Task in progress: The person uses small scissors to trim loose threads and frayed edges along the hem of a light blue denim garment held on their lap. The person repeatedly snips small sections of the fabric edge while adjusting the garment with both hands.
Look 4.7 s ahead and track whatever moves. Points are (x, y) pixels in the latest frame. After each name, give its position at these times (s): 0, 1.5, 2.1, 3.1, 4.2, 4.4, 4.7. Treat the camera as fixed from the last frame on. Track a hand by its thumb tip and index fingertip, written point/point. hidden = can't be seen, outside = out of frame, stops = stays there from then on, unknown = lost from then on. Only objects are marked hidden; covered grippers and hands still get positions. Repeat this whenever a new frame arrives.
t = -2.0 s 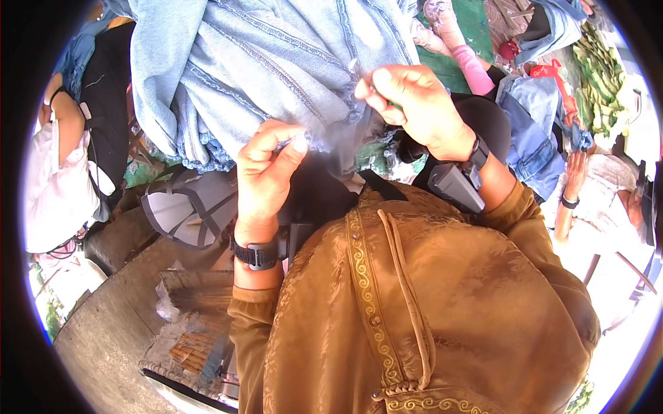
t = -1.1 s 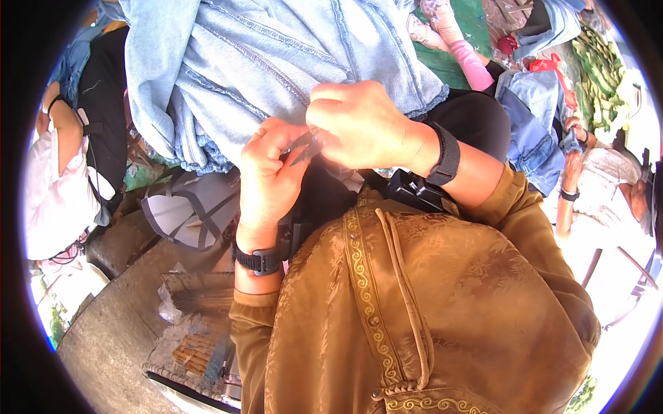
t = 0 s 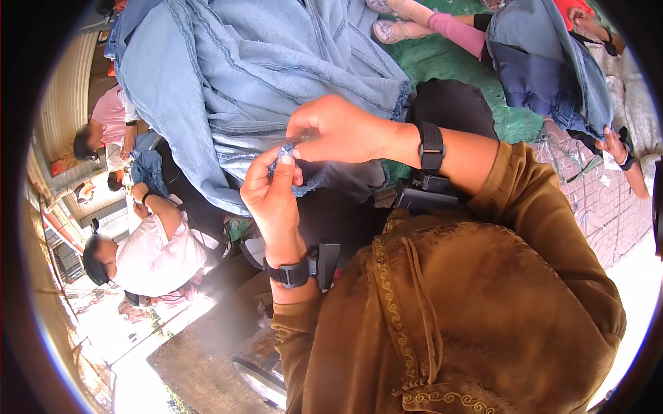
small thread snips: (302, 138) (314, 112) (317, 118) (314, 125) (321, 114) stops
left hand: (285, 156)/(282, 146) (304, 131)/(303, 130) (313, 140)/(310, 133) (310, 131)/(314, 128) (302, 132)/(304, 132) (299, 133)/(301, 131) (298, 132)/(299, 130)
right hand: (296, 154)/(296, 141) (316, 123)/(312, 115) (318, 130)/(319, 122) (319, 132)/(316, 124) (321, 124)/(327, 114) (316, 122)/(331, 118) (312, 123)/(329, 118)

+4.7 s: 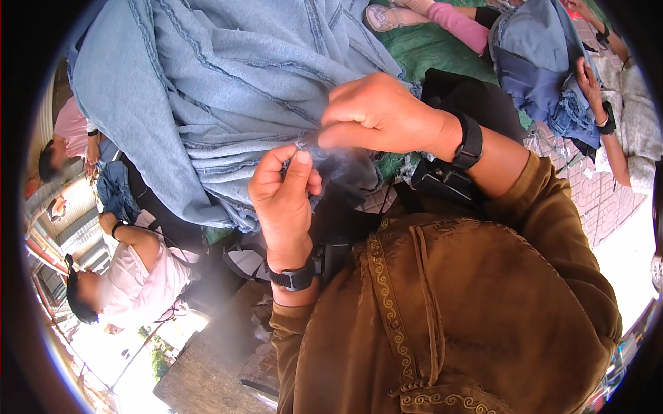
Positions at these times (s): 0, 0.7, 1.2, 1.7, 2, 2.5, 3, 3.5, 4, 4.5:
small thread snips: (331, 128) (331, 127) (329, 128) (342, 76) (329, 124) (320, 143) (323, 138) (340, 86) (324, 115) (320, 149)
left hand: (301, 152)/(301, 148) (305, 153)/(302, 147) (310, 154)/(309, 149) (307, 157)/(304, 153) (309, 150)/(307, 149) (319, 156)/(315, 154) (319, 159)/(317, 158) (314, 165)/(310, 162) (314, 170)/(307, 163) (321, 166)/(314, 158)
right hand: (325, 145)/(340, 134) (324, 145)/(343, 134) (323, 147)/(341, 133) (329, 68)/(339, 95) (323, 147)/(321, 130) (332, 139)/(335, 127) (327, 156)/(322, 143) (327, 108)/(337, 98) (322, 136)/(319, 127) (327, 164)/(323, 148)

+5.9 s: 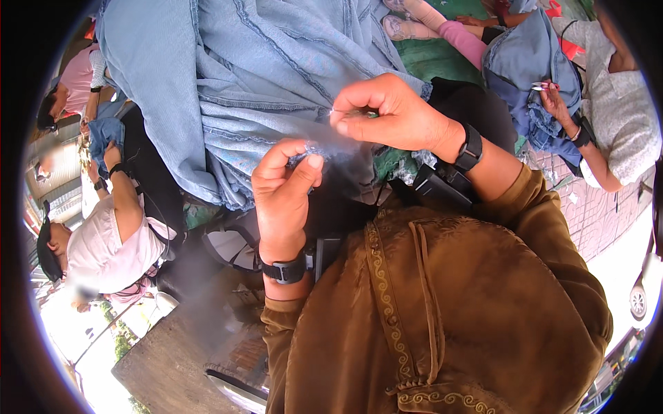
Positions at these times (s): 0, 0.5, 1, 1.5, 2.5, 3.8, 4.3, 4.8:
small thread snips: (357, 112) (346, 148) (308, 158) (337, 129) (328, 191) (316, 167) (319, 171) (320, 162)
light blue denim garment: (259, 85) (253, 100) (253, 104) (255, 112) (265, 113) (266, 127) stops
left hand: (316, 157)/(310, 144) (305, 172)/(299, 157) (312, 177)/(308, 169) (306, 190)/(299, 179) (308, 184)/(303, 189) (294, 191)/(292, 180) (303, 191)/(298, 188) (312, 190)/(310, 192)
right hand: (339, 129)/(341, 126) (333, 170)/(340, 152) (308, 167)/(307, 151) (334, 139)/(329, 130) (333, 203)/(334, 188) (310, 184)/(307, 173) (313, 191)/(311, 175) (318, 181)/(319, 171)

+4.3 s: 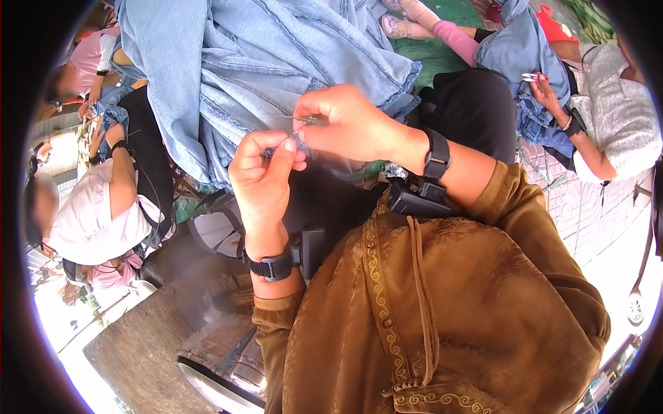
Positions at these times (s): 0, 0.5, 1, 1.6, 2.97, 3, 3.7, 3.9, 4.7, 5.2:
small thread snips: (309, 120) (311, 118) (312, 104) (307, 109) (311, 113) (313, 109) (333, 124) (314, 135) (323, 130) (331, 121)
left hand: (290, 140)/(286, 136) (300, 141)/(297, 142) (296, 139)/(294, 138) (302, 141)/(299, 142) (306, 149)/(301, 149) (306, 149)/(301, 149) (305, 151)/(299, 147) (304, 152)/(299, 145) (308, 149)/(302, 145) (309, 149)/(305, 145)
right hand: (300, 138)/(301, 126) (307, 136)/(309, 128) (311, 127)/(316, 129) (309, 131)/(318, 135) (317, 126)/(326, 128) (317, 125)/(326, 128) (330, 139)/(327, 127) (323, 144)/(315, 130) (322, 142)/(324, 132) (325, 140)/(328, 127)

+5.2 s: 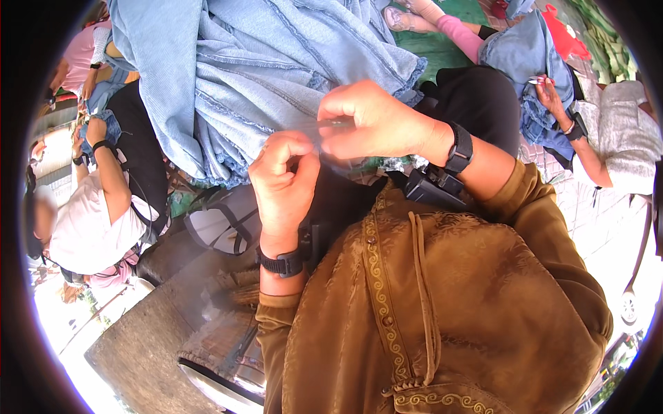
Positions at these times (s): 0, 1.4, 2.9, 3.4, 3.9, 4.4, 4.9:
small thread snips: (336, 123) (320, 144) (313, 122) (363, 89) (300, 106) (255, 109) (299, 116)
left hand: (311, 151)/(308, 148) (304, 158)/(302, 154) (296, 146)/(284, 132) (279, 147)/(267, 135) (263, 147)/(241, 133) (231, 139)/(271, 111) (243, 139)/(299, 110)
right hand: (330, 144)/(332, 129) (316, 154)/(319, 146) (302, 138)/(304, 132) (345, 110)/(351, 115) (289, 129)/(283, 116) (252, 136)/(249, 131) (295, 131)/(292, 117)

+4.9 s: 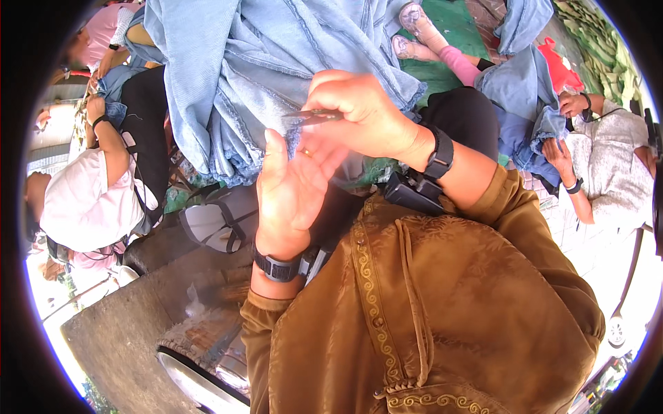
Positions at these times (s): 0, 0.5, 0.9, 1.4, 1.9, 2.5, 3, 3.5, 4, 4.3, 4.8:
small thread snips: (316, 116) (311, 122) (293, 110) (303, 76) (311, 87) (326, 89) (311, 93) (315, 87) (335, 77) (306, 114) (333, 89)
light blue denim garment: (282, 68) (286, 64) (279, 56) (270, 58) (270, 56) (276, 53) (271, 56) (276, 54) (277, 56) (276, 61) (275, 62)
left hand: (264, 130)/(314, 113) (257, 137)/(300, 119) (286, 133)/(278, 119) (276, 120)/(275, 119) (289, 119)/(288, 114) (279, 119)/(280, 103) (275, 117)/(277, 104) (287, 116)/(289, 108) (295, 123)/(296, 118) (298, 128)/(300, 117) (300, 127)/(300, 120)
right hand: (311, 129)/(310, 116) (311, 129)/(300, 115) (284, 131)/(289, 120) (281, 91)/(288, 100) (297, 104)/(302, 102) (315, 102)/(317, 99) (302, 100)/(308, 100) (298, 108)/(300, 100) (318, 88)/(312, 82) (319, 115)/(315, 106) (319, 104)/(320, 97)

